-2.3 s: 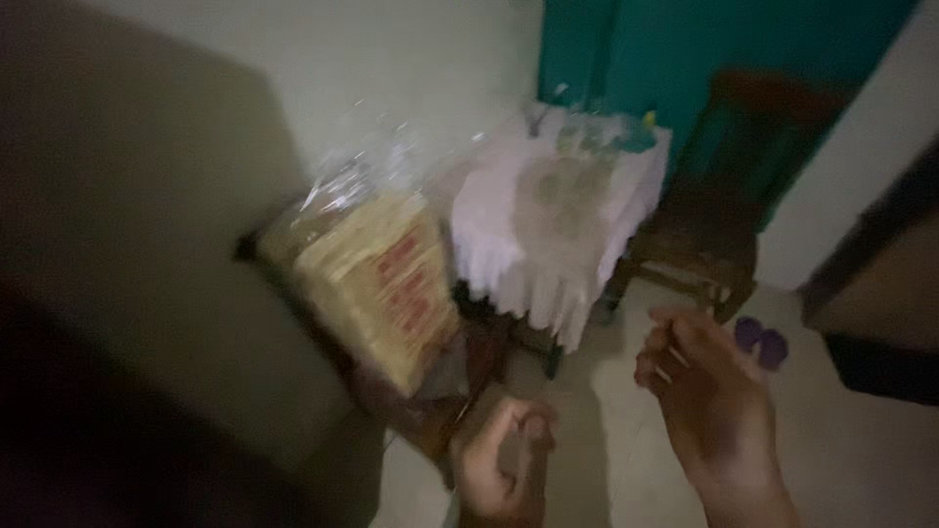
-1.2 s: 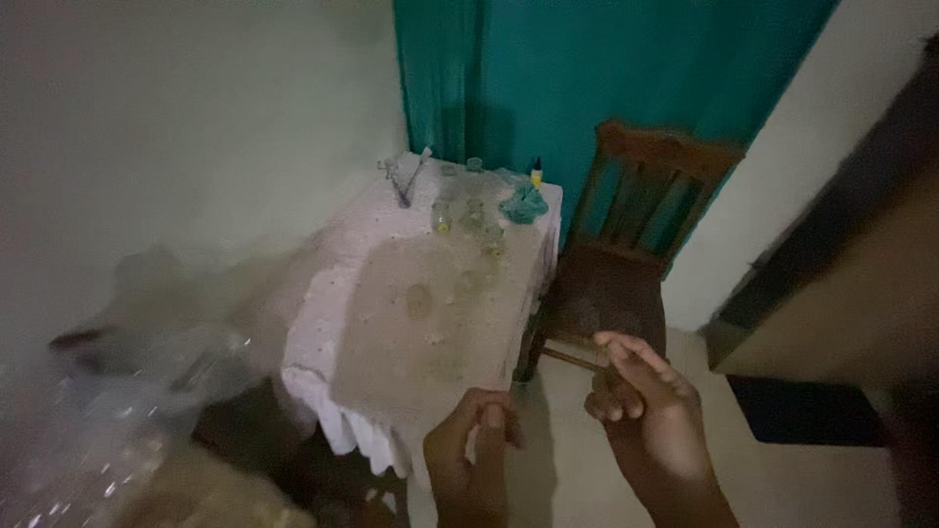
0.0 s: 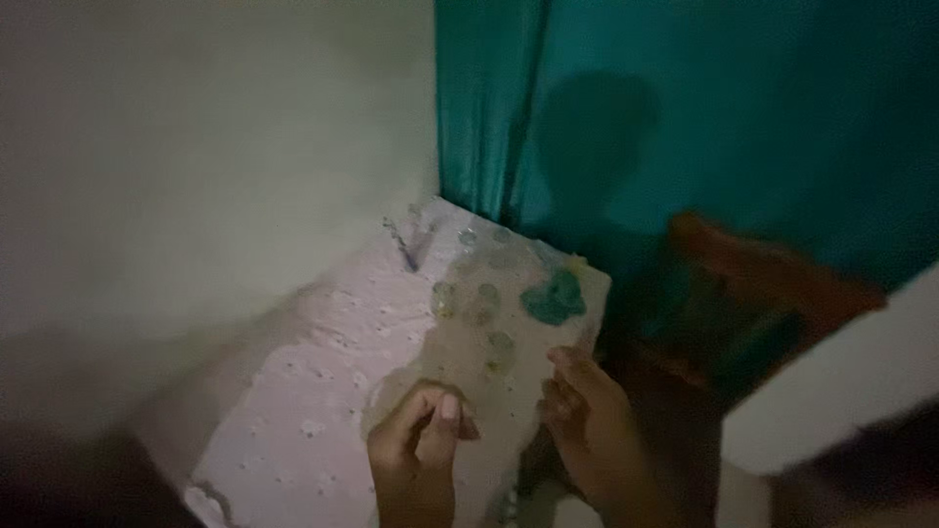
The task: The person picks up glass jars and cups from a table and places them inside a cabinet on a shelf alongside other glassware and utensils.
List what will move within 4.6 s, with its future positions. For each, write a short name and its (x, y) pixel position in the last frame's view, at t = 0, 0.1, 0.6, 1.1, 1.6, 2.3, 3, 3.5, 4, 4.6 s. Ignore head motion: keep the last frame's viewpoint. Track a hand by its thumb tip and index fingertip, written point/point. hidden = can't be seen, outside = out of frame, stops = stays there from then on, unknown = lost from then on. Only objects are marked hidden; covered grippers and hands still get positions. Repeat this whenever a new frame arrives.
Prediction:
tall glass with pink floral print: (468, 243) (468, 243) (468, 243) (468, 243) (487, 257) (499, 303) (416, 412) (399, 406) outside hidden
tall glass with pink floral print: (502, 243) (502, 243) (502, 243) (502, 243) (502, 243) (502, 243) (509, 228) (522, 218) (367, 325) hidden
left hand: (451, 391)/(461, 419) (419, 383)/(433, 401) (326, 362)/(344, 371) (351, 312)/(363, 325) (373, 357)/(375, 350) (436, 300)/(420, 279) (388, 298)/(403, 310) (354, 293)/(379, 291) (65, 419)/(138, 369) unknown
right hand: (571, 361)/(560, 370) (543, 332)/(548, 353) (442, 282)/(449, 291) (472, 247)/(467, 248) (469, 233)/(478, 207) (477, 255)/(486, 249) (501, 236)/(502, 214) (510, 220)/(518, 206) (379, 245)/(376, 274) unknown

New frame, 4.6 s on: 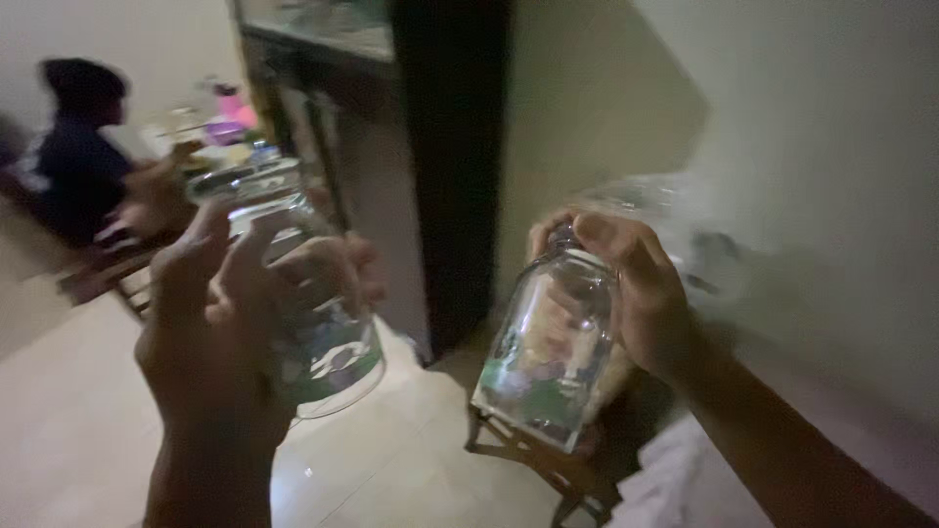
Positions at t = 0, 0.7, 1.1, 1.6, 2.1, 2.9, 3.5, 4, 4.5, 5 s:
tall glass with pink floral print: (293, 293) (29, 81) (54, 23) outside outside outside outside outside outside outside
tall glass with pink floral print: (549, 340) (275, 92) (233, 24) outside outside outside outside outside outside outside
left hand: (213, 224)/(306, 200) outside/(6, 8) outside outside outside outside outside outside outside outside
right hand: (593, 224)/(546, 261) (313, 100)/(300, 134) (288, 55)/(253, 69) outside outside outside outside outside outside outside

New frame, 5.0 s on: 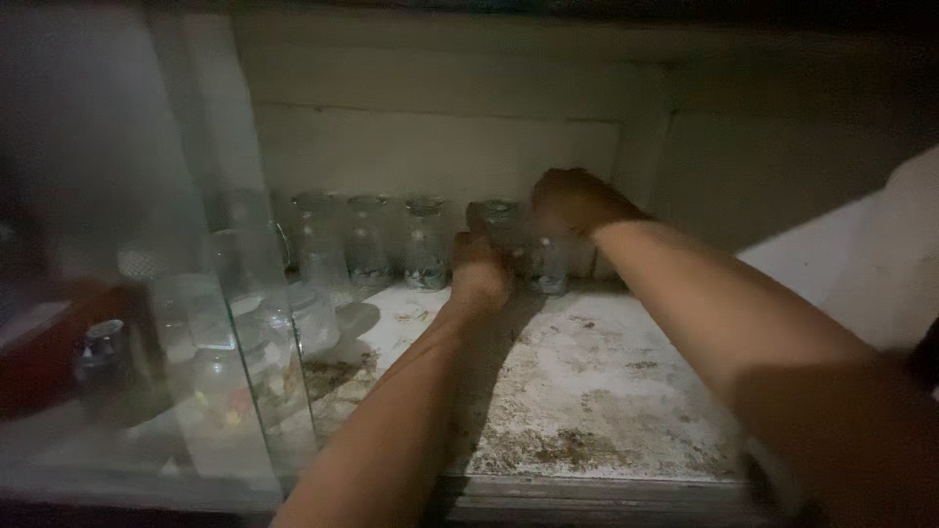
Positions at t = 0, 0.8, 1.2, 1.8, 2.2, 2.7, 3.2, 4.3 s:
tall glass with pink floral print: (496, 242) (486, 224) (482, 215) stops
tall glass with pink floral print: (550, 251) (547, 228) (546, 216) stops
left hand: (470, 206)/(485, 231) (532, 177)/(503, 119) outside unknown
right hand: (541, 228)/(564, 195) (571, 226)/(616, 154) outside unknown

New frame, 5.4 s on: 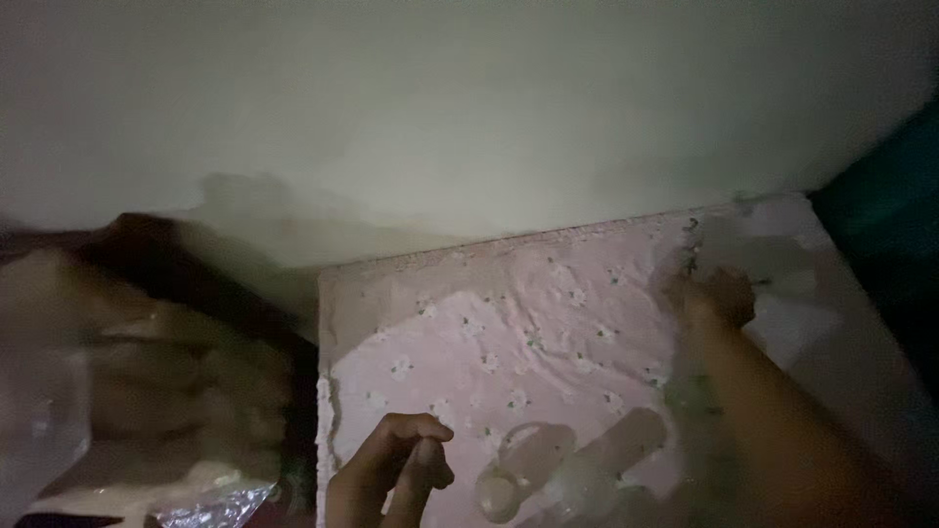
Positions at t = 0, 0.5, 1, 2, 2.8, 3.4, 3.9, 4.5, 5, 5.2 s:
small glass holding metal utensils: (693, 282) (552, 294) outside hidden hidden hidden hidden hidden hidden hidden
left hand: (428, 440)/(440, 442) outside unknown
right hand: (653, 291)/(671, 282) (557, 328)/(558, 269) unknown

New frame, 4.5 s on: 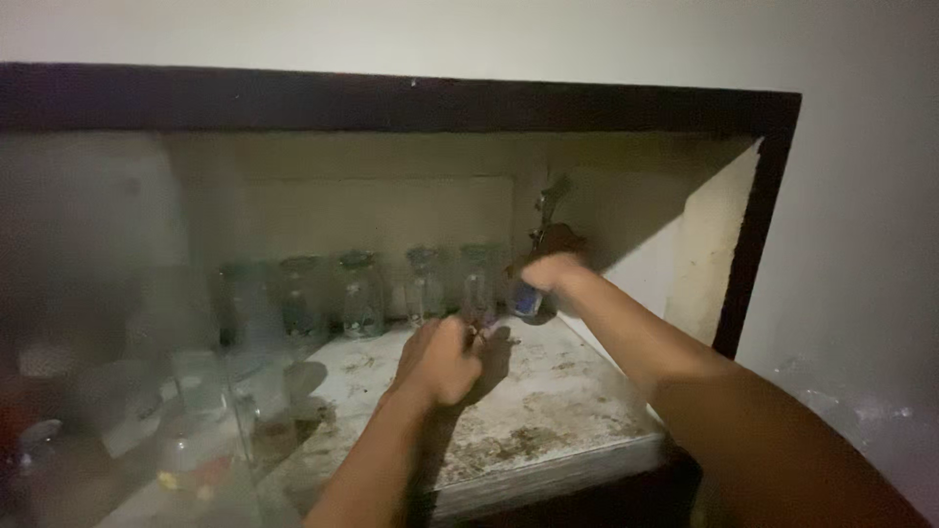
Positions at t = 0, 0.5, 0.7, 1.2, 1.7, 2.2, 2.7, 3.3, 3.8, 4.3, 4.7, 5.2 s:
left hand: (478, 342)/(468, 350) (488, 351)/(472, 360) (487, 358)/(477, 357) (501, 354)/(489, 354) (621, 435)/(629, 434) outside outside outside outside outside outside outside
right hand: (517, 268)/(536, 263) (512, 287)/(532, 264) (511, 290)/(530, 262) (516, 316)/(539, 312) (731, 435)/(701, 422) outside outside outside outside outside outside outside

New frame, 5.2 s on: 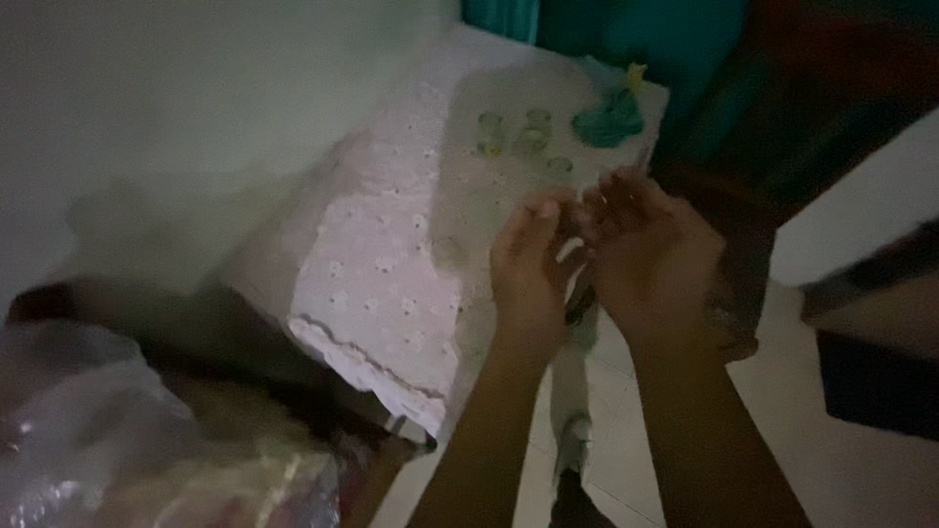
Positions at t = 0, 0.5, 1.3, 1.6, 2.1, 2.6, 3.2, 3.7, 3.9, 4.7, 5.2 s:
glass with yellow flower print: (534, 133) (534, 133) (534, 133) (534, 133) (560, 139) (601, 126) (543, 132) (502, 160) (512, 162) (444, 198) outside
glass with yellow flower print: (556, 175) (556, 175) (556, 175) (556, 175) (556, 175) (556, 175) (556, 175) (556, 175) (582, 161) (499, 94) (322, 295)
left hand: (546, 209)/(571, 204) (592, 124)/(612, 130) (495, 115)/(514, 137) (485, 113)/(493, 121) (491, 110)/(499, 119) (512, 93)/(520, 100) (578, 57)/(555, 58) (523, 71)/(517, 85) (528, 75)/(523, 87) (436, 94)/(439, 84) unknown
right hand: (667, 188)/(623, 175) (647, 99)/(641, 112) (621, 107)/(621, 120) (603, 93)/(606, 105) (560, 129)/(569, 99) (600, 83)/(608, 89) (544, 71)/(547, 73) (567, 118)/(570, 111) (576, 150)/(574, 133) (539, 39)/(521, 49) (313, 259)/(354, 316)

